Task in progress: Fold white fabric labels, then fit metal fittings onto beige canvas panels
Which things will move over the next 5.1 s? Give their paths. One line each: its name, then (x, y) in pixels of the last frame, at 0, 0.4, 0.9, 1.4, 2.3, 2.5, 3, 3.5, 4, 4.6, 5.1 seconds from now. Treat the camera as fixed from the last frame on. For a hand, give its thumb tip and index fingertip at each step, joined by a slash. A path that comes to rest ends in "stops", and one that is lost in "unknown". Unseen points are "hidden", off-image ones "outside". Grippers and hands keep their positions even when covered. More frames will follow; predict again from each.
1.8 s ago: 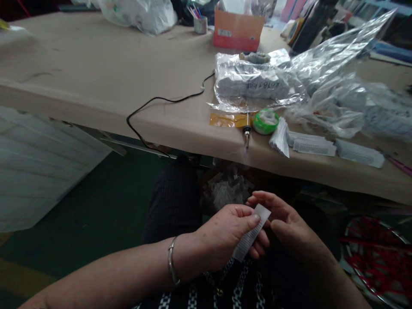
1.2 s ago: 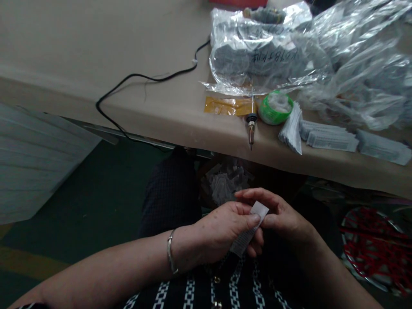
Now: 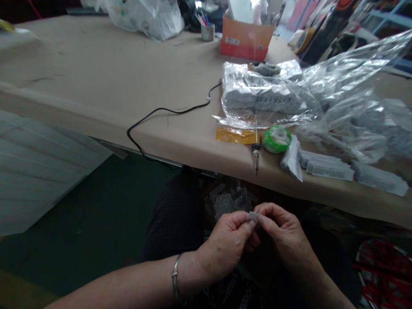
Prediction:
white fabric label: (252, 219) (251, 189) (251, 177) (252, 176) (244, 185) hidden hidden hidden hidden hidden hidden
white fabric label: hidden hidden hidden hidden hidden (296, 166) (298, 165) (301, 205) (285, 221) (292, 224) (289, 222)
white fabric label: hidden hidden hidden hidden hidden hidden hidden hidden (319, 178) (292, 224) (289, 222)
left hand: (259, 221)/(260, 238) (251, 190)/(255, 194) (249, 174)/(250, 183) (250, 172)/(249, 183) (241, 190)/(245, 191) (255, 199)/(255, 207) (299, 204)/(301, 211) (315, 193)/(312, 199) (297, 208)/(297, 214) (310, 211)/(307, 215) (306, 206)/(301, 210)
right hand: (257, 215)/(258, 222) (253, 189)/(256, 195) (255, 177)/(254, 179) (257, 174)/(255, 178) (298, 182)/(298, 170) (304, 185)/(299, 178) (306, 181)/(307, 182) (308, 228)/(305, 224) (321, 189)/(319, 179) (299, 235)/(287, 229) (306, 233)/(302, 219)

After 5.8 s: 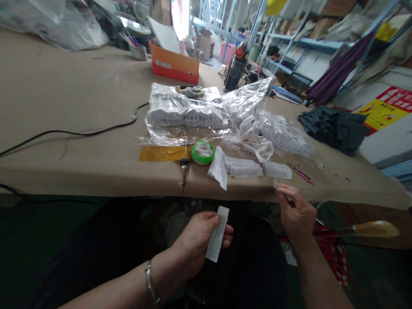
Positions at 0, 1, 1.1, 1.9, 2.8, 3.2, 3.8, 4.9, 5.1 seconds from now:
white fabric label: (218, 233) (207, 244) (208, 255) (202, 261) (196, 251) (189, 222) (183, 197) (182, 207) (181, 210)
white fabric label: (276, 184) (207, 244) (208, 255) (202, 261) (196, 251) hidden hidden hidden hidden
left hand: (223, 215)/(227, 220) (216, 223)/(223, 231) (218, 232)/(223, 244) (216, 243)/(215, 258) (206, 232)/(208, 249) (193, 224)/(196, 239) (179, 193)/(185, 201) (180, 204)/(186, 210) (178, 210)/(184, 211)
right hand: (278, 194)/(276, 191) (224, 241)/(223, 223) (223, 243)/(219, 220) (215, 249)/(212, 221) (206, 230)/(209, 231) (191, 222)/(195, 226) (184, 195)/(186, 199) (196, 214)/(195, 208) (224, 202)/(224, 192)

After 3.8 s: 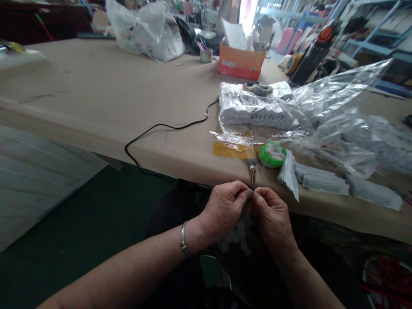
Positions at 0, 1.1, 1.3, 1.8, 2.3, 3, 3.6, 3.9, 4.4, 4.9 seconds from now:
white fabric label: (251, 195) (250, 205) (245, 207) hidden hidden hidden hidden hidden hidden hidden
white fabric label: hidden hidden hidden (298, 192) (283, 230) (291, 238) (287, 239) (284, 241) (285, 247) (278, 241)
white fabric label: hidden hidden hidden hidden hidden (298, 231) (287, 239) (284, 241) hidden hidden
white fabric label: hidden hidden hidden hidden hidden hidden hidden (376, 194) (296, 240) (278, 241)
left hand: (249, 191)/(252, 200) (248, 202)/(253, 209) (242, 206)/(247, 208) (277, 223)/(279, 231) (296, 218)/(298, 224) (310, 226)/(312, 228) (297, 223)/(300, 229) (293, 225)/(295, 232) (301, 228)/(302, 235) (294, 224)/(290, 232)
right hand: (253, 194)/(252, 198) (267, 216)/(266, 210) (300, 213)/(301, 202) (309, 211)/(305, 206) (312, 208)/(321, 188) (303, 250)/(293, 245) (344, 223)/(364, 201) (352, 213)/(359, 201) (305, 258)/(296, 254) (284, 260)/(273, 255)

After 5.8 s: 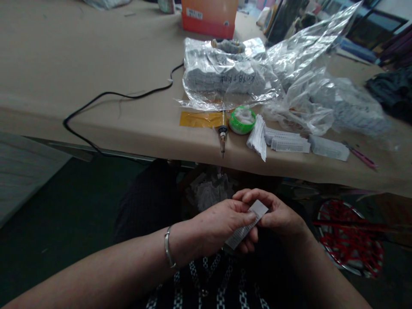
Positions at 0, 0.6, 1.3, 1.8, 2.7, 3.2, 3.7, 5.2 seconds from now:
white fabric label: (247, 225) (240, 215) (232, 200) (219, 166) (220, 162) (221, 169) (211, 170) hidden
white fabric label: (247, 225) (240, 215) hidden hidden hidden hidden hidden hidden
left hand: (265, 215)/(259, 232) (255, 207)/(256, 215) (241, 194)/(240, 209) (217, 165)/(222, 169) (217, 160)/(219, 169) (216, 167)/(220, 174) (209, 176)/(216, 172) (261, 180)/(261, 184)
right hand: (261, 226)/(246, 204) (248, 207)/(245, 189) (238, 189)/(240, 193) (221, 166)/(221, 171) (223, 162)/(223, 163) (229, 175)/(229, 170) (248, 127)/(247, 120) (286, 165)/(282, 156)

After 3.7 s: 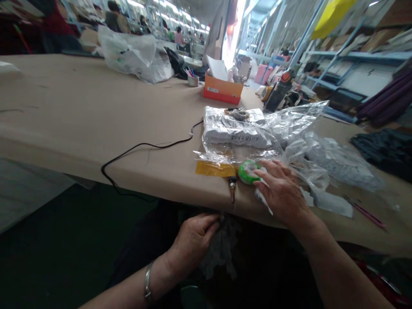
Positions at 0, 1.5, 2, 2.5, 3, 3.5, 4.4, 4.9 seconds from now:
white fabric label: hidden (260, 249) (267, 256) (263, 255) (259, 257) (258, 262) (260, 285) (253, 274)
white fabric label: hidden (290, 208) (267, 250) (263, 255) (259, 257) hidden hidden hidden
white fabric label: hidden hidden hidden hidden (329, 214) (259, 258) (260, 285) (253, 274)
left hand: (218, 225)/(225, 219) (272, 235)/(271, 238) (280, 238)/(282, 244) (272, 239)/(274, 242) (266, 239)/(268, 246) (269, 246)/(269, 249) (275, 269)/(278, 292) (270, 262)/(267, 276)
right hand: (257, 180)/(256, 174) (295, 218)/(290, 208) (274, 265)/(264, 263) (284, 263)/(279, 243) (329, 225)/(326, 218) (264, 276)/(255, 272) (271, 282)/(254, 252) (264, 264)/(259, 235)

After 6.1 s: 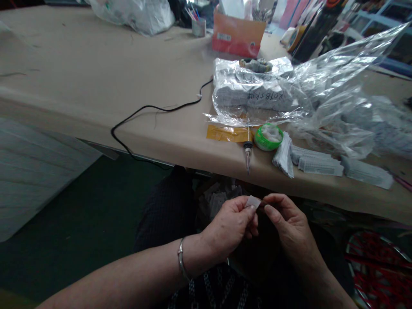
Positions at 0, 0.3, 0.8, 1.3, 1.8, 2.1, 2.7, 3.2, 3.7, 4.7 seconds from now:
white fabric label: (252, 204) (247, 203) (242, 185) (243, 175) (244, 176) (243, 182) (238, 184) hidden hidden hidden
white fabric label: hidden hidden hidden hidden hidden hidden (287, 161) (273, 204) (265, 215) (271, 218)
white fabric label: hidden hidden hidden hidden hidden hidden hidden hidden (312, 175) (271, 218)
left hand: (262, 205)/(262, 217) (255, 205)/(258, 199) (243, 188)/(248, 190) (240, 171)/(241, 181) (241, 173)/(243, 182) (241, 177)/(244, 187) (239, 191)/(243, 196) (287, 191)/(286, 198) (281, 205)/(279, 206) (285, 204)/(285, 206)
right hand: (266, 207)/(264, 203) (252, 201)/(251, 205) (247, 184)/(248, 190) (247, 175)/(247, 176) (250, 177)/(249, 180) (249, 184)/(246, 186) (293, 182)/(289, 171) (282, 225)/(274, 222) (313, 187)/(310, 175) (309, 216)/(314, 198)

